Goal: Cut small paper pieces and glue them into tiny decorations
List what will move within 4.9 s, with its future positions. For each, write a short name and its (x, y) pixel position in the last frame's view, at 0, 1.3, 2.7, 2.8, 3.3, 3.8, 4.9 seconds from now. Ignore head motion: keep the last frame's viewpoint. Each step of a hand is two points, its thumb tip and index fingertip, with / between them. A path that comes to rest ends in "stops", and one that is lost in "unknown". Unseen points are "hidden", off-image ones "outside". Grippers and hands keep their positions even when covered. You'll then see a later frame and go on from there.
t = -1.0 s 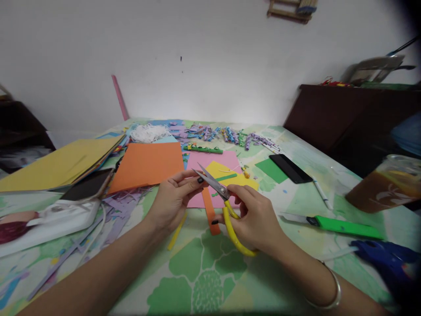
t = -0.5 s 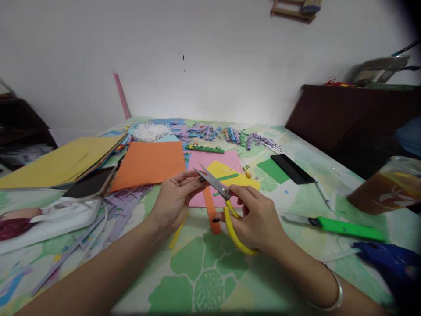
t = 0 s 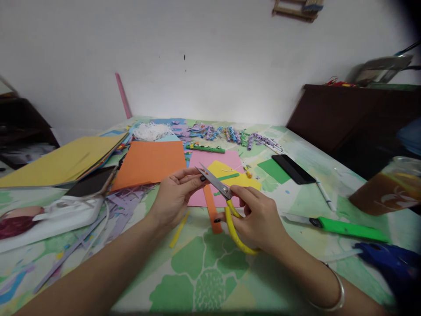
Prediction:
left hand: (207, 177)/(202, 172) (205, 177)/(202, 167) (205, 176)/(201, 167) (207, 177)/(203, 168) (207, 180)/(205, 177) (210, 183)/(210, 179) (206, 180)/(204, 177)

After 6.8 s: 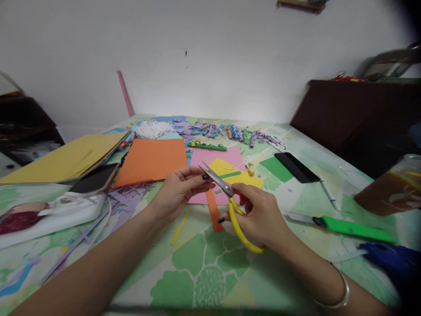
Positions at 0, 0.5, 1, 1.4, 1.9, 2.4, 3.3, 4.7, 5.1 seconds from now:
left hand: (210, 176)/(208, 174) (209, 177)/(207, 173) (208, 178)/(207, 173) (207, 176)/(204, 170) (205, 176)/(203, 170) (206, 175)/(202, 169) (206, 174)/(200, 168) (205, 174)/(197, 161) (204, 175)/(199, 162)
right hand: (231, 209)/(228, 191) (229, 209)/(228, 191) (230, 210)/(228, 192) (232, 209)/(227, 191) (233, 208)/(226, 192) (233, 208)/(227, 191) (232, 207)/(228, 191) (221, 218)/(228, 204) (224, 219)/(229, 211)

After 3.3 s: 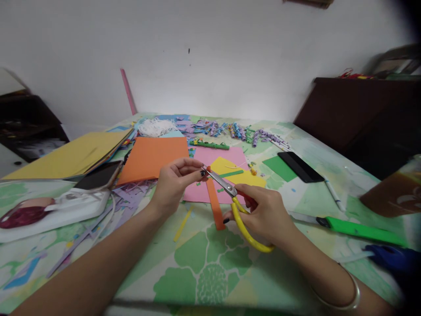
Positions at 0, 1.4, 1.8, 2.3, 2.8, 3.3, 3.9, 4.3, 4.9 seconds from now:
left hand: (209, 172)/(203, 167) (208, 172)/(200, 159) (207, 173)/(202, 160) (206, 176)/(202, 162) (205, 178)/(201, 163) stops
right hand: (235, 206)/(231, 190) (224, 217)/(231, 202) (227, 218)/(232, 210) (225, 219)/(224, 203) (223, 218)/(224, 205) (223, 220)/(222, 203) (225, 222)/(223, 208) (225, 223)/(224, 208) (226, 219)/(224, 207)

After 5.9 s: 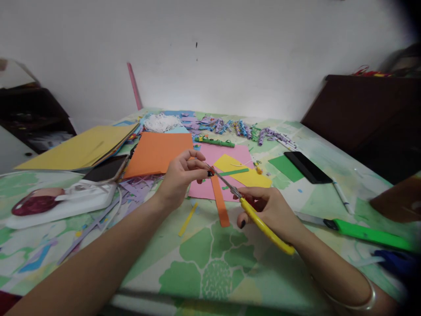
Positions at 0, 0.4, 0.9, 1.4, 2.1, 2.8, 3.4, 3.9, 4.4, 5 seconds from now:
yellow and red scissors: (241, 198) (241, 198) (242, 197) (242, 196) (242, 197) (279, 172) (293, 181) (299, 185) stops
tiny orange paper piece: (213, 169) (212, 169) (212, 169) (211, 169) (209, 169) (212, 172) (225, 184) (235, 195) (238, 197) (239, 197)
left hand: (211, 174)/(204, 161) (212, 174)/(204, 161) (212, 172)/(203, 159) (211, 172)/(203, 158) (210, 171)/(202, 157) (211, 173)/(204, 162) (227, 183)/(217, 176) (236, 196)/(227, 185) (237, 197)/(228, 187) (238, 199)/(229, 189)
right hand: (231, 218)/(232, 208) (233, 215)/(232, 206) (235, 214)/(237, 209) (235, 215)/(240, 209) (236, 215)/(238, 207) (273, 177)/(278, 176) (294, 179)/(295, 178) (238, 197)/(237, 194) (240, 198)/(240, 196) (240, 198)/(240, 197)

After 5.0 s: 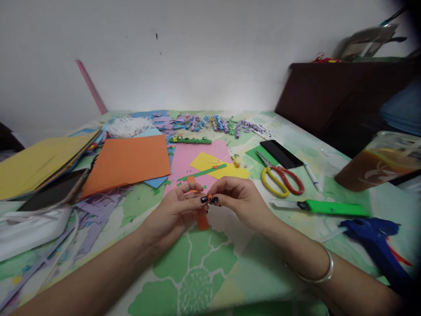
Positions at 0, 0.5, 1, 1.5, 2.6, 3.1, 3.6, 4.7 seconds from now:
tiny orange paper piece: (210, 197) (209, 197) (211, 197) (208, 195) (206, 178) (200, 183) stops
left hand: (209, 199)/(202, 190) (211, 198)/(203, 188) (213, 204)/(214, 199) (210, 199)/(211, 200) (206, 210)/(213, 212) (194, 184)/(197, 181) (192, 187)/(200, 187) (192, 189)/(199, 187)
right hand: (210, 199)/(211, 197) (210, 200)/(210, 197) (212, 199)/(213, 198) (213, 199)/(213, 198) (207, 183)/(205, 186) (206, 183)/(202, 185) (204, 179)/(204, 185) (201, 187)/(204, 183)

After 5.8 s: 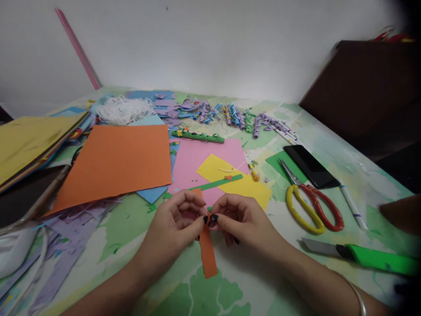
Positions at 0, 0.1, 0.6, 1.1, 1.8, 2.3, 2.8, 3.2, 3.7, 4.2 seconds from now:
tiny orange paper piece: (210, 217) (210, 217) (224, 203) (217, 213) (213, 219) stops
left hand: (208, 217)/(204, 209) (209, 217)/(204, 207) (198, 213)/(206, 206) (210, 231)/(214, 219) (213, 244)/(212, 233) (209, 246)/(214, 229) (208, 247)/(215, 231) (204, 247)/(212, 234) (203, 245)/(213, 233) (203, 242)/(210, 239)
right hand: (213, 220)/(212, 218) (213, 221)/(212, 220) (227, 207)/(225, 209) (224, 216)/(220, 217) (220, 221)/(218, 224) (220, 222)/(219, 222) (218, 223)/(220, 222) (220, 221)/(220, 222) (223, 219)/(221, 220) (223, 219)/(217, 216)

